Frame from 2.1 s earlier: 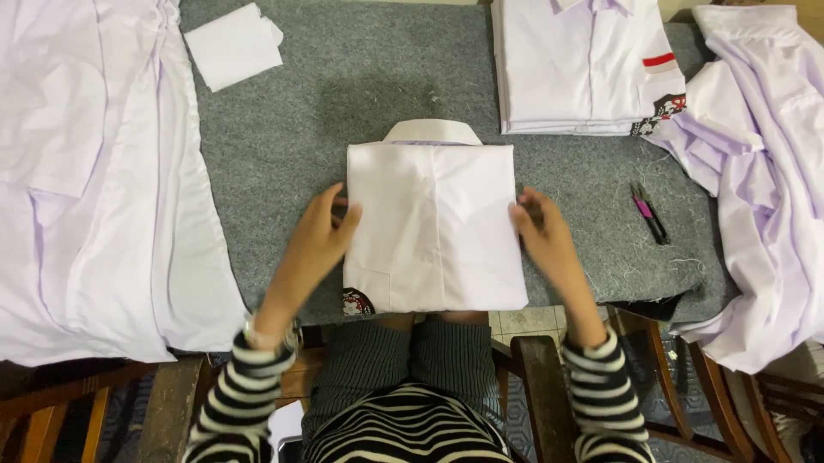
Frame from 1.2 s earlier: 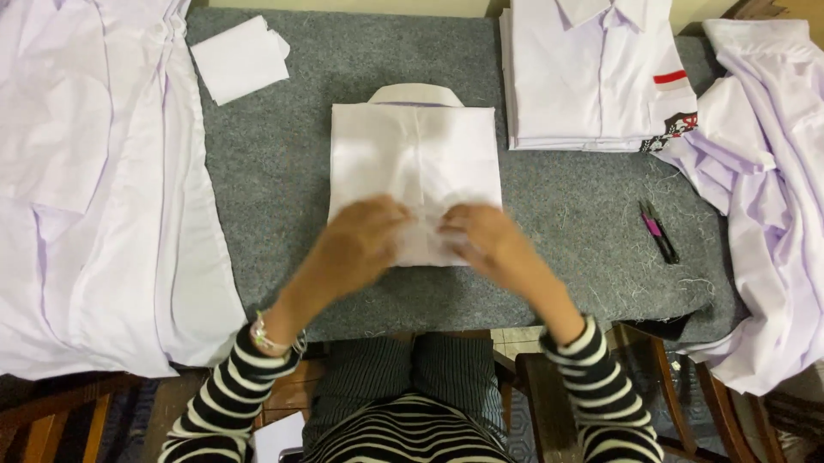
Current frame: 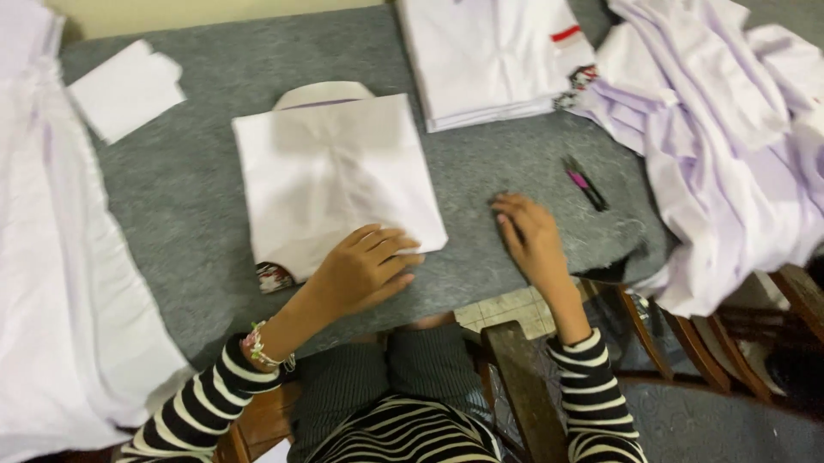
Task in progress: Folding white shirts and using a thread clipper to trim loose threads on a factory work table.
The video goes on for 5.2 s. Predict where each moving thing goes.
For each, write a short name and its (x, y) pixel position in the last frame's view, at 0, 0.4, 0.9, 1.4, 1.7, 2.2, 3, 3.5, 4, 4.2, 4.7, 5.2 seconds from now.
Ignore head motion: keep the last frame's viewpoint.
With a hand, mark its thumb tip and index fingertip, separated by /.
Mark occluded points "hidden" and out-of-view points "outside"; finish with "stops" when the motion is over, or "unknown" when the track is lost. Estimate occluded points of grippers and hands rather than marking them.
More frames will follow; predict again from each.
black and pink thread clipper: (586, 185) (575, 185) (512, 183) (404, 218) (392, 253) (387, 264) (386, 262) (387, 269) (395, 271) (382, 273) (380, 250) (392, 258)
left hand: (412, 274)/(413, 261) (505, 266)/(498, 214) (513, 310)/(518, 254) (371, 270)/(368, 259) (352, 275)/(350, 254) (348, 266)/(344, 257) (348, 263)/(345, 258) (348, 263)/(344, 257) (347, 260)/(341, 256) (345, 257)/(339, 255) (354, 261)/(347, 248) (354, 257)/(348, 251)
right hand: (496, 216)/(491, 206) (568, 188)/(577, 174) (506, 191)/(510, 166) (405, 226)/(397, 200) (399, 258)/(385, 239) (401, 264)/(376, 255) (403, 266)/(377, 257) (401, 269)/(378, 264) (394, 271)/(379, 250) (384, 264)/(369, 253) (379, 250)/(367, 246) (388, 268)/(387, 238)

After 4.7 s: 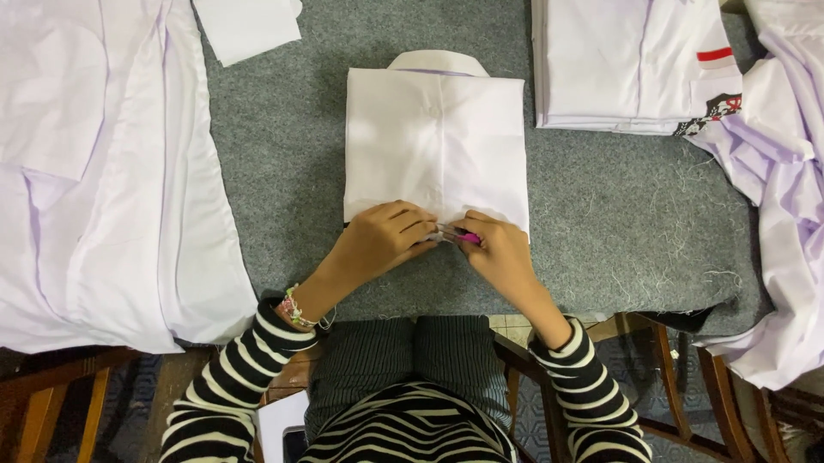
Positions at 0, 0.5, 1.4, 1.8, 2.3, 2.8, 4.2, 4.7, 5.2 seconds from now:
black and pink thread clipper: (466, 237) (480, 249) (463, 247) (463, 244) (464, 245) (466, 244) (639, 230) stops
left hand: (434, 241)/(431, 226) (433, 237)/(429, 229) (434, 239)/(428, 231) (434, 239)/(427, 232) (434, 238)/(428, 231) (433, 239)/(429, 234) (364, 219)/(345, 214) (362, 232)/(342, 219) (360, 224)/(342, 216)
right hand: (460, 236)/(449, 229) (468, 257)/(474, 227) (458, 252)/(457, 236) (458, 250)/(457, 237) (459, 250)/(458, 239) (459, 252)/(462, 235) (530, 229)/(538, 230) (528, 233)/(536, 225) (529, 237)/(536, 223)

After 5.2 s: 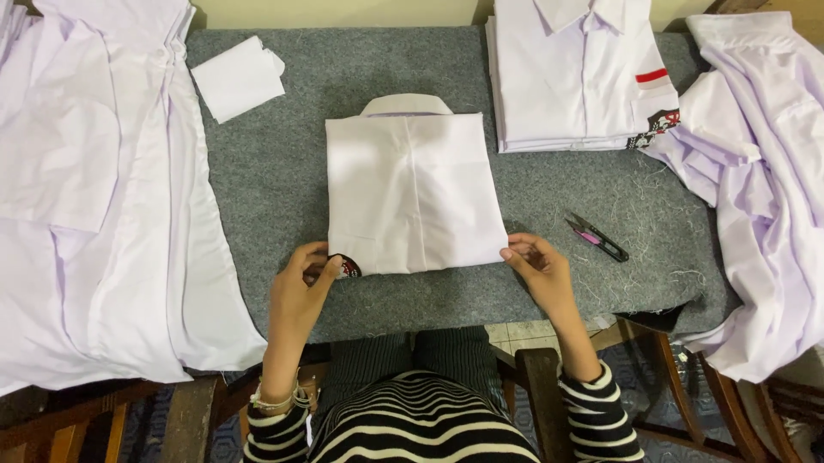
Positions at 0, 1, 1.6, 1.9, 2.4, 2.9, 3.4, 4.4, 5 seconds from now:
folded white collared shirt: (413, 190) (422, 242) (419, 241) (419, 241) (419, 241) (419, 241) (419, 241) (369, 250) (354, 208)
left hand: (339, 252)/(325, 246) (350, 285)/(325, 303) (403, 215)/(392, 174) (403, 213)/(365, 167) (349, 249)/(319, 215) (414, 273)/(413, 232) (361, 269)/(353, 236) (344, 232)/(353, 223) (425, 197)/(408, 200)
right hand: (498, 252)/(504, 239) (502, 293)/(513, 300) (428, 210)/(436, 174) (444, 202)/(468, 169) (469, 253)/(478, 213) (416, 273)/(422, 232) (443, 273)/(443, 239) (409, 254)/(403, 225) (418, 228)/(391, 226)

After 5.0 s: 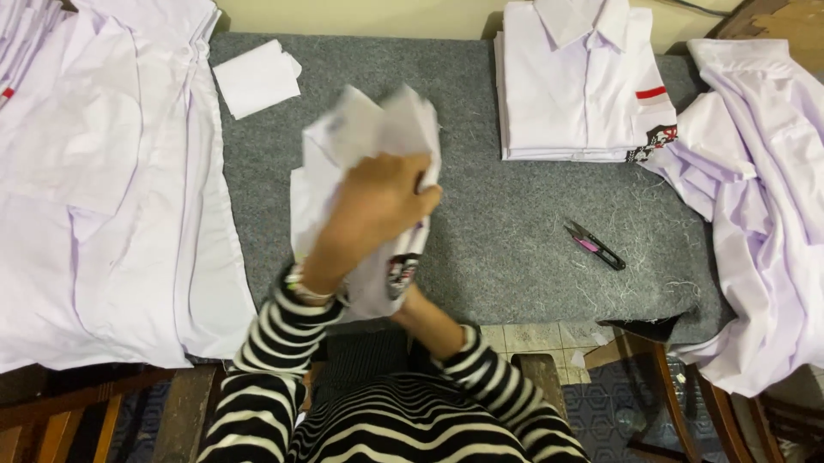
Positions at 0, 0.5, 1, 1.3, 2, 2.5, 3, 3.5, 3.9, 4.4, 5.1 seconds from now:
folded white collared shirt: (366, 206) (406, 234) (413, 239) (415, 241) (421, 236) (422, 234) (425, 240) (420, 236) stops
left hand: (436, 194)/(419, 197) (495, 233)/(481, 229) (442, 255)/(454, 246) (322, 218)/(313, 206) (345, 162)/(343, 160) (351, 153)/(348, 151) (355, 157)/(349, 158) (366, 159)/(367, 142) (420, 197)/(404, 158) (402, 273)/(396, 230) (328, 314)/(336, 304)
right hand: (425, 229)/(399, 226) (517, 238)/(493, 229) (482, 257)/(497, 228) (489, 211)/(493, 207) (497, 171)/(500, 170) (503, 163)/(511, 162) (497, 168)/(508, 167) (488, 161)/(480, 155) (391, 177)/(385, 150) (392, 175)/(378, 154) (393, 171)/(376, 152)

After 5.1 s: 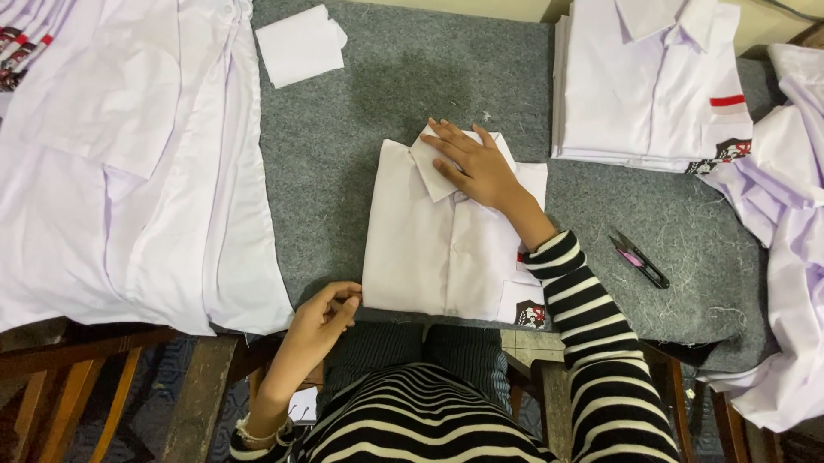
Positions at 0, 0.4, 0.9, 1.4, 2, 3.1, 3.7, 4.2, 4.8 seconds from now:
left hand: (355, 302)/(363, 291) (360, 302)/(361, 291) (364, 295)/(368, 289) (366, 294)/(364, 278) (355, 290)/(352, 271) (475, 254)/(491, 222) stops
right hand: (436, 160)/(420, 137) (437, 160)/(420, 137) (434, 161)/(421, 139) (434, 160)/(421, 138) (437, 159)/(420, 138) (471, 313)/(472, 279) (539, 326)/(545, 314) (538, 332)/(551, 310) (544, 313)/(563, 283)

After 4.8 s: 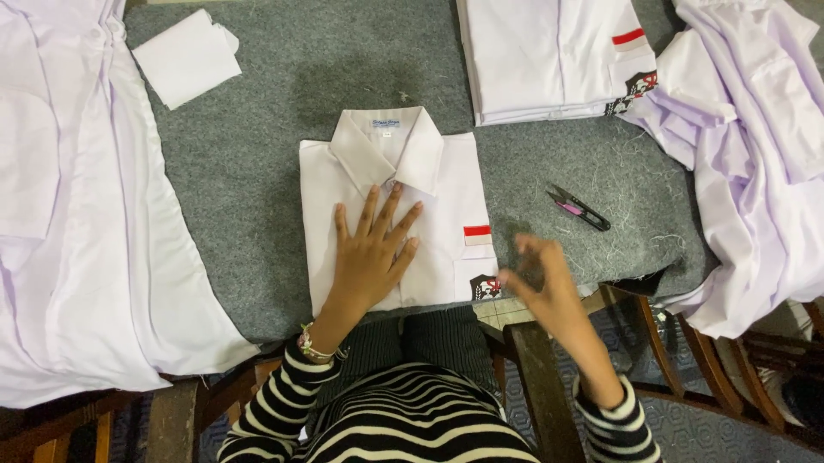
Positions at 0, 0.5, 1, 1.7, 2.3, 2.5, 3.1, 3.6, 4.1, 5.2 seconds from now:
folded white collared shirt: (397, 219) (397, 219) (397, 219) (397, 219) (397, 219) (397, 216) (398, 220) (395, 218) (497, 107) (553, 18)
left hand: (415, 239)/(423, 205) (414, 239)/(422, 205) (389, 177)/(367, 133) (352, 180)/(326, 141) (311, 197)/(304, 189) (311, 191)/(311, 182) (321, 190)/(311, 189) (336, 166)/(330, 178) (415, 33)/(412, 55) outside
right hand: (498, 280)/(509, 247) (438, 209)/(451, 176) (393, 165)/(407, 130) (435, 175)/(438, 141) (465, 182)/(475, 171) (463, 187)/(478, 169) (458, 181)/(457, 181) (471, 172)/(464, 175) (591, 67)/(601, 62) outside

